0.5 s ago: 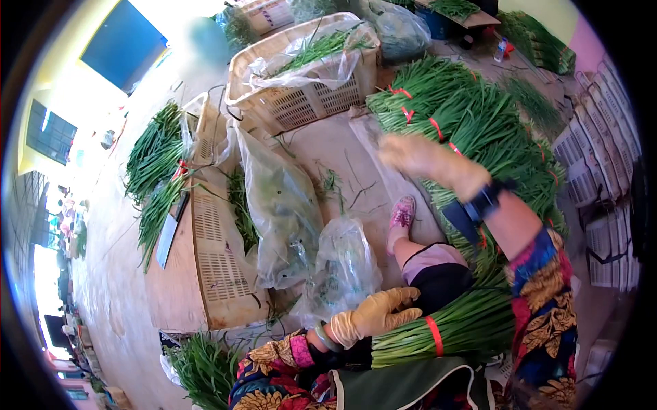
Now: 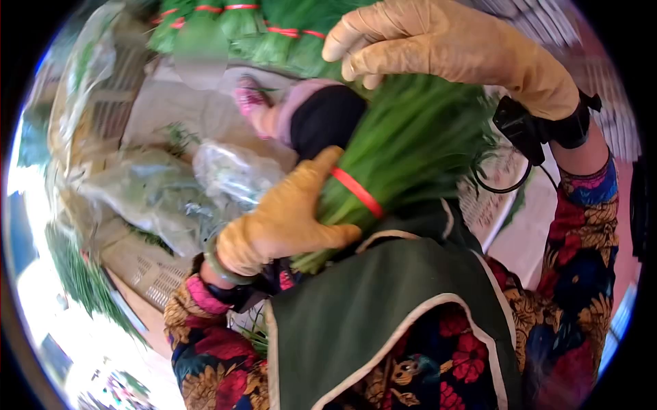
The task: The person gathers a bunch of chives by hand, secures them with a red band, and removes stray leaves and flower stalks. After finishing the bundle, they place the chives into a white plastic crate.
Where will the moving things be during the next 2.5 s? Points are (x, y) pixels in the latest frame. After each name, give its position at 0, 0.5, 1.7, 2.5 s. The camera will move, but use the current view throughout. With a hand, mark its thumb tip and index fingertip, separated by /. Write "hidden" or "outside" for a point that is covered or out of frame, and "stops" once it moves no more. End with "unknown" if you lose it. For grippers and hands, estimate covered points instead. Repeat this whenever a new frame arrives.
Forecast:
bundle of chives with red band: (395, 159) (451, 119) (461, 79) (457, 92)
left hand: (348, 234)/(332, 152) (371, 213)/(371, 105) (430, 99)/(418, 80) (418, 93)/(407, 77)
right hand: (357, 70)/(339, 70) (486, 163)/(468, 155) (502, 154)/(504, 127) (488, 143)/(496, 137)

